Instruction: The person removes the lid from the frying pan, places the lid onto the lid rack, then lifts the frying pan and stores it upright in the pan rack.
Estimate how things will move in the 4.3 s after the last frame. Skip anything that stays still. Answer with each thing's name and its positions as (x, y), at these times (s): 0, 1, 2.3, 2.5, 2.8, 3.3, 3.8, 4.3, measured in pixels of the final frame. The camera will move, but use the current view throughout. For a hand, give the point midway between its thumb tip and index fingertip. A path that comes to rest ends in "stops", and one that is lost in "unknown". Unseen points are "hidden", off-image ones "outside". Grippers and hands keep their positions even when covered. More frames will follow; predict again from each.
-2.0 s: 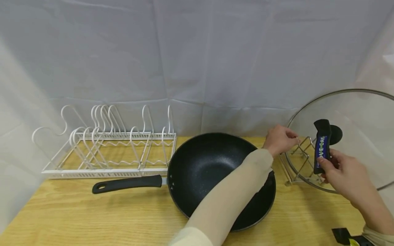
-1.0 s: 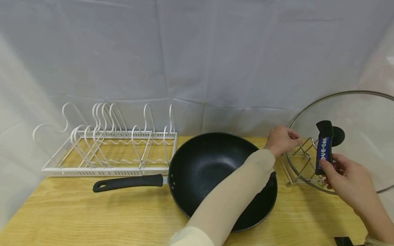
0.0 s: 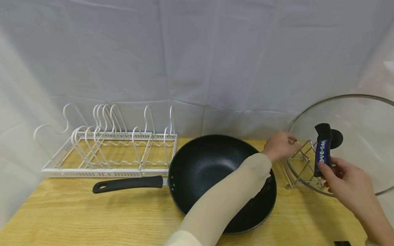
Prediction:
left hand: (291, 142) (289, 140) (265, 154) (258, 156) (246, 155) (226, 156) (210, 162) (197, 167)
right hand: (312, 160) (325, 158) (313, 162) (310, 166) (302, 169) (284, 173) (273, 176) (270, 172)

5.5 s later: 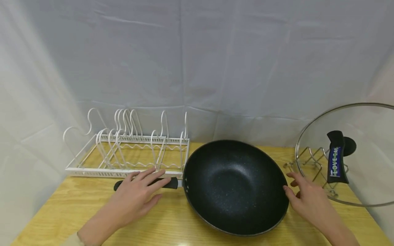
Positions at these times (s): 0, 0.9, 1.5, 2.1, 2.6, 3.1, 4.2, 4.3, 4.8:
black frying pan: (233, 187) (235, 178) (234, 177) (235, 175) (235, 174) (238, 170) (239, 163) stops
left hand: (163, 184) (164, 199) (170, 204) (165, 203) (162, 211) (172, 211) (194, 212) (195, 212) (204, 215)
right hand: (277, 179) (271, 160) (275, 173) (276, 172) (277, 174) (277, 169) (277, 165) stops

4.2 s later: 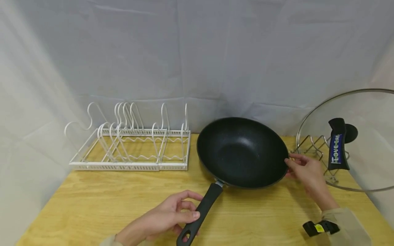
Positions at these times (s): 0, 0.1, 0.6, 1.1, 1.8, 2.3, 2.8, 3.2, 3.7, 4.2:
left hand: (197, 203) (198, 203) (207, 205) (215, 208) (219, 204) (222, 203) (223, 204) (220, 208) (216, 214) (214, 210)
right hand: (279, 155) (279, 155) (280, 156) (280, 156) (278, 150) (277, 150) (278, 153) (274, 158) (241, 186) (217, 192)

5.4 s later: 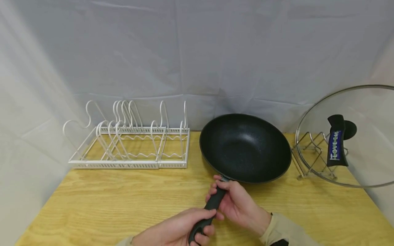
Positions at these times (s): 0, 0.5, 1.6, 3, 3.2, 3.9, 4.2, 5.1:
black frying pan: (244, 150) (244, 150) (249, 152) (249, 153) (249, 152) (260, 140) (263, 136) (262, 120)
left hand: (213, 212) (215, 217) (214, 225) (214, 229) (214, 230) (213, 216) (215, 213) (215, 207)

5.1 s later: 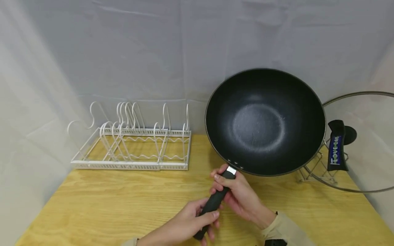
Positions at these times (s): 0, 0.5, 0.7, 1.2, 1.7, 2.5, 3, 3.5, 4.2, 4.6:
black frying pan: (263, 124) (262, 117) (265, 111) (264, 114) (265, 112) (258, 111) (249, 113) (244, 107) (247, 97) (247, 89)
left hand: (215, 209) (212, 206) (212, 208) (217, 212) (219, 214) (223, 218) (217, 215) (217, 214) (213, 211) (209, 211)
right hand: (211, 171) (208, 174) (210, 169) (218, 168) (217, 174) (213, 172) (209, 172) (203, 172) (201, 168) (199, 171)

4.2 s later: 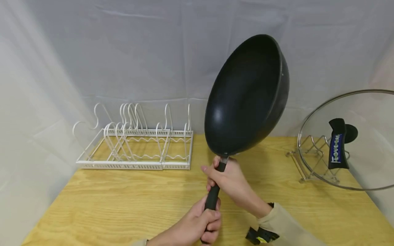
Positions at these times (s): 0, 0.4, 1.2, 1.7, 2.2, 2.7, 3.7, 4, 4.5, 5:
black frying pan: (247, 97) (246, 89) (237, 87) (249, 90) (244, 94) (247, 93) (240, 90) (237, 90) (236, 88) (222, 76)
left hand: (214, 209) (210, 209) (202, 211) (207, 218) (208, 214) (208, 214) (204, 211) (202, 210) (200, 207) (189, 201)
right hand: (202, 167) (200, 170) (196, 169) (207, 158) (202, 149) (219, 161) (200, 166) (195, 167) (194, 167) (182, 159)

